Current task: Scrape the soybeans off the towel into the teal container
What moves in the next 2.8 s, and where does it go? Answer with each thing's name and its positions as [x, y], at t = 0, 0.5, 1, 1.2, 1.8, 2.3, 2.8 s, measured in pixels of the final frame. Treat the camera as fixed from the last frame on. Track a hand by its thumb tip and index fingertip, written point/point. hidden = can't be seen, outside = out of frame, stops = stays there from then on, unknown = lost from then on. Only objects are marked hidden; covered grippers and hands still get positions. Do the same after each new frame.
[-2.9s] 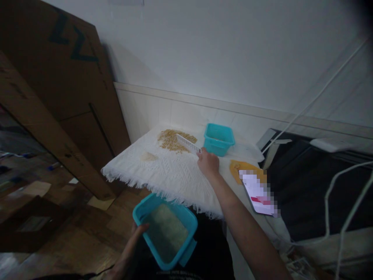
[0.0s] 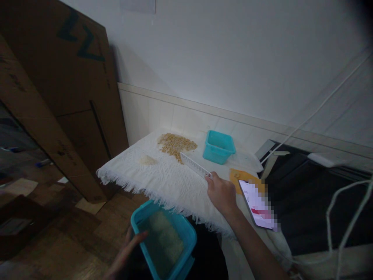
teal container with rice: hidden [162, 239] [160, 237] [159, 235] [158, 234] [154, 227] [153, 225]
white slotted plastic scraper: [195, 166] [195, 165] [192, 168] [191, 167] [191, 166] [187, 171] [182, 185]
right hand: [209, 177]/[208, 177] [208, 176]/[207, 177] [207, 178]/[205, 178] [206, 177]/[204, 178] [206, 175]/[203, 177] [201, 178]/[198, 179] [199, 190]/[192, 191]

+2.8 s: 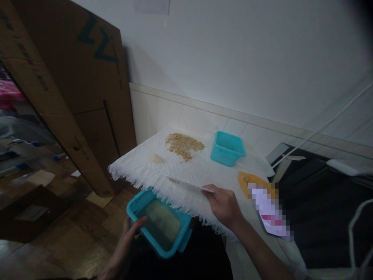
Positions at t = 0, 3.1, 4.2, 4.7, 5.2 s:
teal container with rice: [160, 222] [178, 264] stops
white slotted plastic scraper: [189, 185] [200, 182] stops
left hand: [147, 213]/[139, 211] [158, 243]/[156, 215] stops
right hand: [206, 191]/[200, 191] [190, 250]/[178, 252] [184, 251]/[179, 262] [184, 251]/[178, 262] [182, 247]/[174, 252]

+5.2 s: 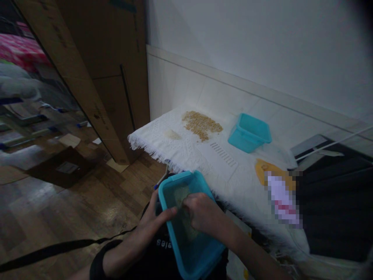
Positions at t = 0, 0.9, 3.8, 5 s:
teal container with rice: [190, 223] [189, 223] hidden [153, 180]
white slotted plastic scraper: [219, 159] [219, 159] [208, 138] [173, 121]
right hand: [192, 212]/[184, 214] [184, 200]/[182, 205] [213, 138]/[215, 137] [184, 124]/[182, 125]

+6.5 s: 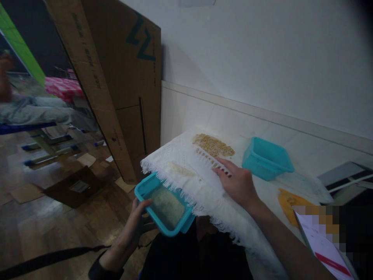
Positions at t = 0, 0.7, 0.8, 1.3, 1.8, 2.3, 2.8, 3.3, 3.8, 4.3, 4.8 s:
teal container with rice: [166, 205] [168, 208] [168, 208] [167, 210] [166, 208] [168, 208] [168, 208] [165, 206] [161, 202] [159, 199] [159, 199]
white slotted plastic scraper: [209, 166] [232, 188] [238, 173] [242, 164] [221, 177] [212, 183] [211, 187] [211, 176] [200, 192] [202, 173] [196, 179]
small pile of white rice: [181, 170] [181, 170] [181, 170] [181, 170] [181, 170] [178, 168] [180, 172] [178, 169] [174, 172] [174, 168] [170, 175]
left hand: [153, 196]/[149, 194] [156, 199]/[153, 197] [156, 199]/[153, 197] [157, 199]/[154, 197] [157, 200]/[153, 198] [156, 199]/[152, 198] [156, 198]/[152, 197] [154, 197]/[150, 196] [150, 194]/[147, 192] [147, 192]/[145, 191] [146, 191]/[144, 191]
right hand: [215, 167]/[212, 161] [241, 174]/[242, 172] [244, 168]/[246, 166] [248, 157]/[250, 153] [226, 168]/[227, 165] [219, 175]/[219, 170] [215, 177]/[215, 172] [217, 167]/[218, 163] [203, 180]/[203, 175] [207, 164]/[209, 161] [201, 168]/[203, 164]

